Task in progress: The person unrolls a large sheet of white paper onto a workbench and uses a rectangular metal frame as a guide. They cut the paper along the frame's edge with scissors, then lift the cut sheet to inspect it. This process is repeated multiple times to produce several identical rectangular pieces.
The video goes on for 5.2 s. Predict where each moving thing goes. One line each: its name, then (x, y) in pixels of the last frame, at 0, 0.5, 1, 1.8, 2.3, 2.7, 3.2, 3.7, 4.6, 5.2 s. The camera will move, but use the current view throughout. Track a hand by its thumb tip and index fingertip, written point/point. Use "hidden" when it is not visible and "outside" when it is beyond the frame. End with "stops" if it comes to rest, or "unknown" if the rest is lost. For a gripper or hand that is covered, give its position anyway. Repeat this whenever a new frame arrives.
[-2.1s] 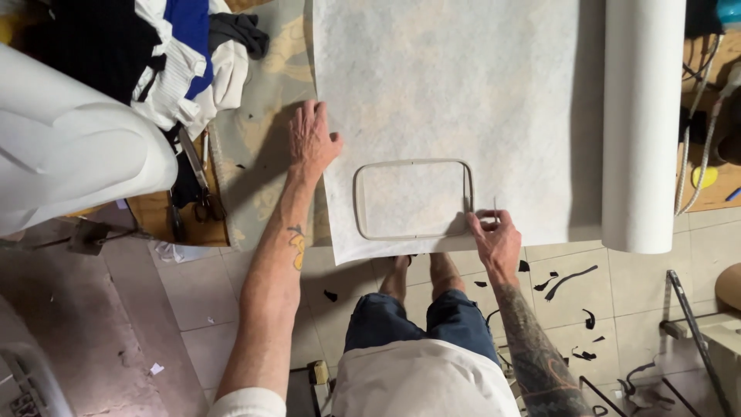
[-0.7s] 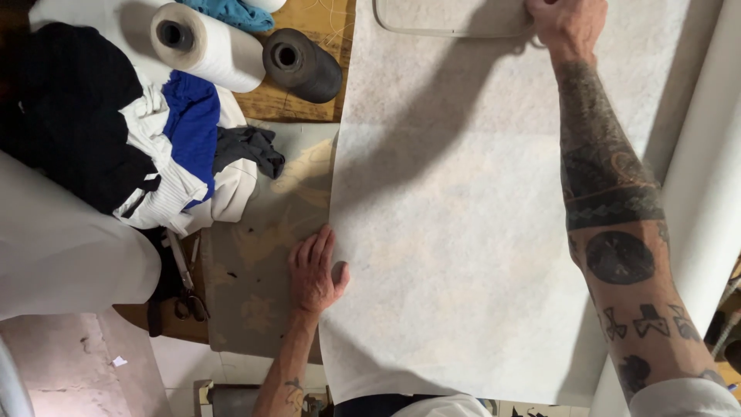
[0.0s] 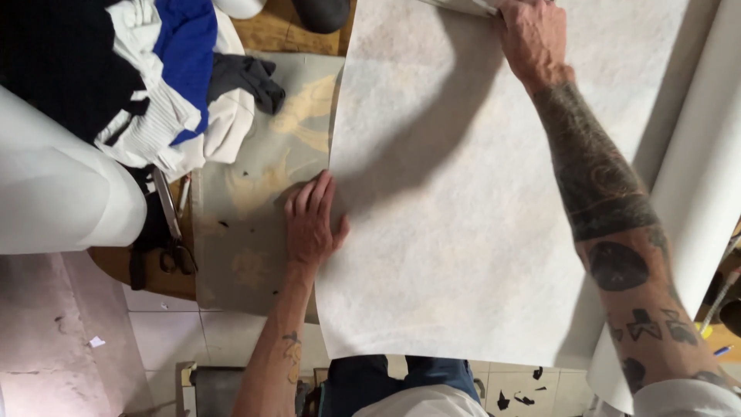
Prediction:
rounded rectangular frame: (463, 5) (451, 142) (419, 295) (418, 303) stops
green-handled scissors: (492, 12) (468, 199) (435, 338) outside outside outside outside (501, 407) (511, 389) (529, 343)
long white paper sheet: (434, 145) (434, 145) (434, 145) (434, 145) (434, 145) (434, 145) (434, 145) (380, 189) (390, 178) (399, 164)
left hand: (346, 218)/(332, 181) (345, 222)/(332, 191) (334, 328)/(329, 308) outside/(459, 403) (493, 400)/(495, 407) (502, 397)/(504, 402) (489, 351)/(477, 345) (494, 359)/(483, 353) (495, 364)/(485, 359) (495, 368)/(485, 359)
right hand: (499, 15)/(504, 21) (472, 203)/(470, 200) (437, 340)/(432, 335) outside outside outside outside outside (500, 402)/(502, 411) (519, 355)/(521, 366)

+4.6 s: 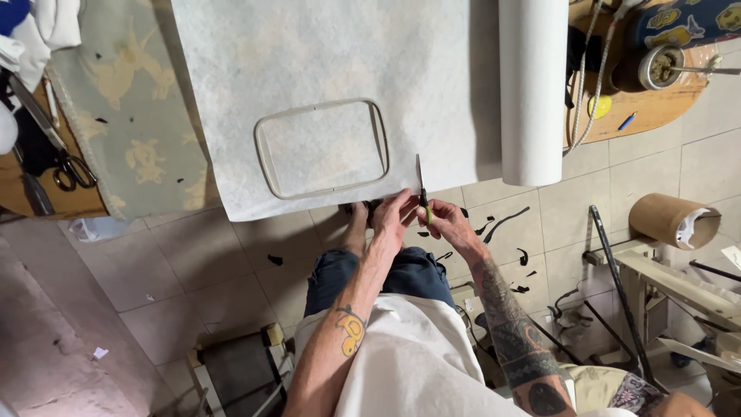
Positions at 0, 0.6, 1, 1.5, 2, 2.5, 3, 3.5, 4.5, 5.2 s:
green-handled scissors: (424, 197) (419, 135) (417, 82) (412, 34) outside outside outside outside outside (436, 101)
long white paper sheet: (301, 81) (306, 64) (302, 40) (302, 40) (292, 37) (292, 29) (285, 15) outside outside outside
left hand: (413, 189)/(408, 193) (414, 192)/(408, 193) (398, 173)/(389, 188) outside outside outside outside outside outside (261, 211)/(255, 216)
right hand: (416, 210)/(422, 221) (414, 153)/(421, 166) (412, 104)/(420, 118) (404, 72)/(416, 87) (405, 34)/(412, 49) outside outside outside outside (441, 130)/(448, 127)

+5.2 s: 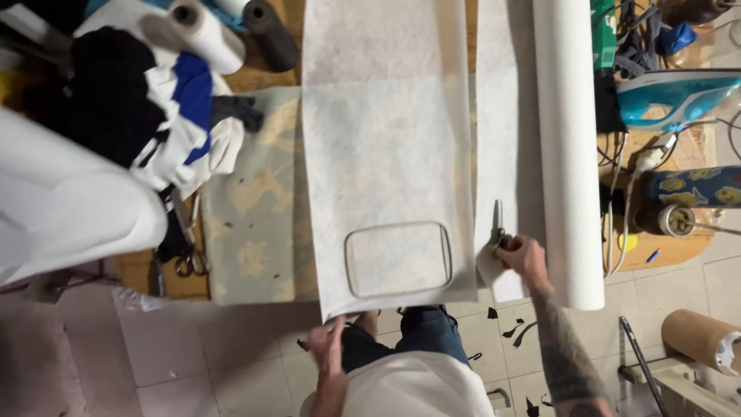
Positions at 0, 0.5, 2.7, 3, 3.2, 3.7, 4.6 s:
rounded rectangular frame: (397, 259) (399, 263) hidden (440, 230) (440, 230) (440, 230) (318, 241)
green-handled scissors: (498, 232) (498, 245) (498, 245) (498, 245) (498, 245) (498, 245) (559, 252)
long white paper sheet: (388, 139) (383, 125) (34, 234) outside outside (63, 197) (63, 197)
left hand: (343, 313)/(335, 316) (353, 318)/(353, 316) outside outside outside outside (308, 288)/(327, 277)
right hand: (498, 253)/(503, 250) (417, 231)/(411, 217) outside outside (36, 137)/(45, 128) (155, 228)/(154, 205) (543, 253)/(552, 257)

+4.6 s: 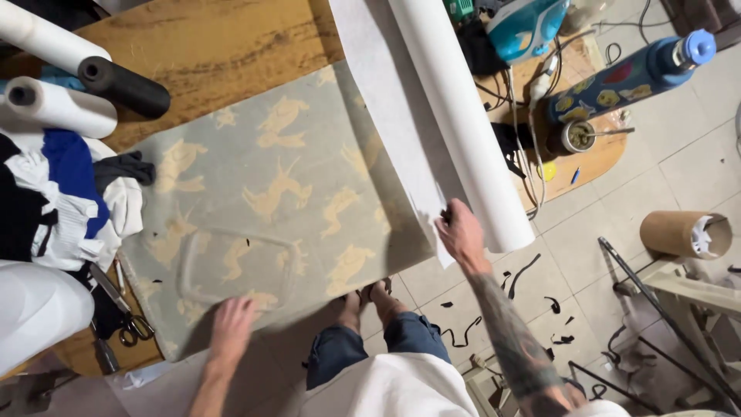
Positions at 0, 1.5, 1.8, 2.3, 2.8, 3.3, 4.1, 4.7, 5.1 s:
rounded rectangular frame: (237, 272) (178, 295) (178, 295) (185, 296) (192, 314) (230, 303) (321, 274) (317, 267) (324, 260)
green-handled scissors: (446, 212) (541, 284) (536, 271) (517, 280) (505, 312) (283, 378) (368, 272) (356, 263) (366, 246)
large white paper roll: (461, 122) (451, 105) (469, 101) (463, 102) (470, 107) stops
left hand: (240, 321)/(256, 303) (216, 261)/(215, 263) (221, 256)/(224, 267) (218, 287)/(215, 290) (203, 354)/(201, 353) (271, 358)/(258, 350) (281, 315)/(256, 309) (269, 285)/(245, 271) (222, 198)/(199, 179)
right hand: (440, 216)/(449, 217) (539, 242)/(522, 238) (538, 235)/(533, 237) (519, 242)/(522, 246) (505, 271)/(507, 273) (315, 333)/(310, 318) (372, 275)/(381, 266) (362, 267)/(380, 263) (373, 258)/(391, 259)

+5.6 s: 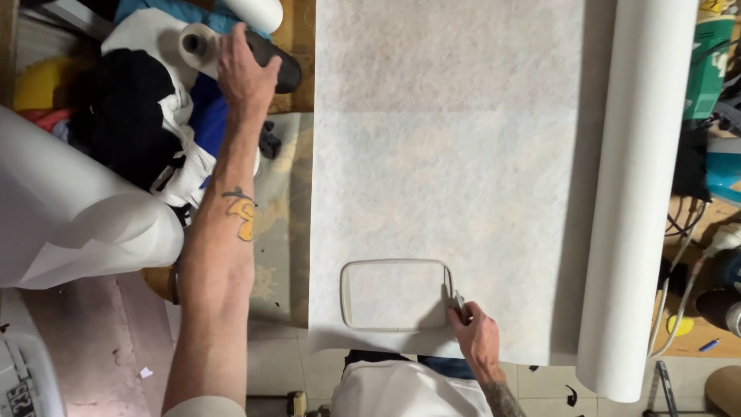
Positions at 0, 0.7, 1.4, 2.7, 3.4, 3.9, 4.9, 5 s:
rounded rectangular frame: (396, 295) (398, 29) (382, 42) (384, 314) (385, 307) stops
green-handled scissors: (462, 306) (470, 29) (413, 52) (403, 351) (425, 395) (436, 411) (465, 405) (465, 405)
left hand: (279, 58)/(245, 23) (324, 152)/(315, 121) (314, 190)/(312, 168) (311, 321)/(307, 303) (367, 363)/(366, 343) (449, 387)/(450, 377) (457, 351)/(449, 346) (457, 352)/(449, 347)
right hand: (449, 312)/(461, 322) (464, 37)/(474, 45) (420, 54)/(422, 54) (407, 355)/(404, 350) (404, 405)/(416, 396) outside outside (453, 415)/outside

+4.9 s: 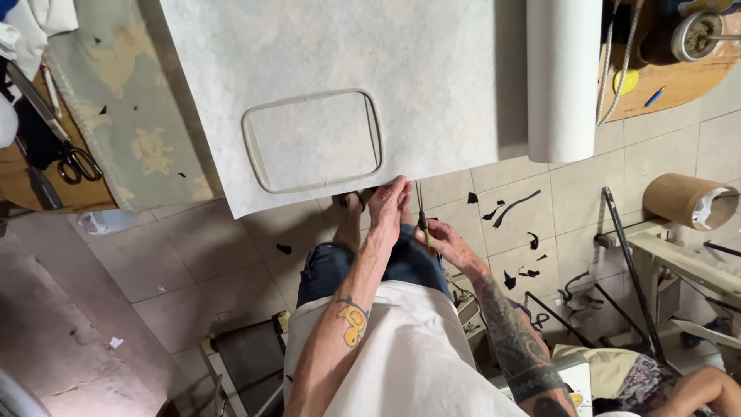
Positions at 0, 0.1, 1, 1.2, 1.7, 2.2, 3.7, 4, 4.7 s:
green-handled scissors: (423, 220) (423, 219) (421, 200) (421, 201) (423, 201) (424, 200) (412, 129) (414, 119) (404, 48)
left hand: (407, 178)/(399, 180) (407, 178)/(400, 180) (414, 180)/(406, 180) (414, 180)/(406, 180) (416, 177)/(407, 178) (419, 178)/(408, 178) (185, 47)/(177, 51) (182, 48)/(183, 56) (175, 23)/(177, 34)
right hand: (412, 234)/(420, 241) (411, 231)/(420, 238) (415, 213)/(419, 225) (416, 216)/(421, 227) (418, 214)/(423, 222) (420, 214)/(425, 225) (407, 142)/(412, 158) (406, 134)/(414, 150) (395, 62)/(403, 82)

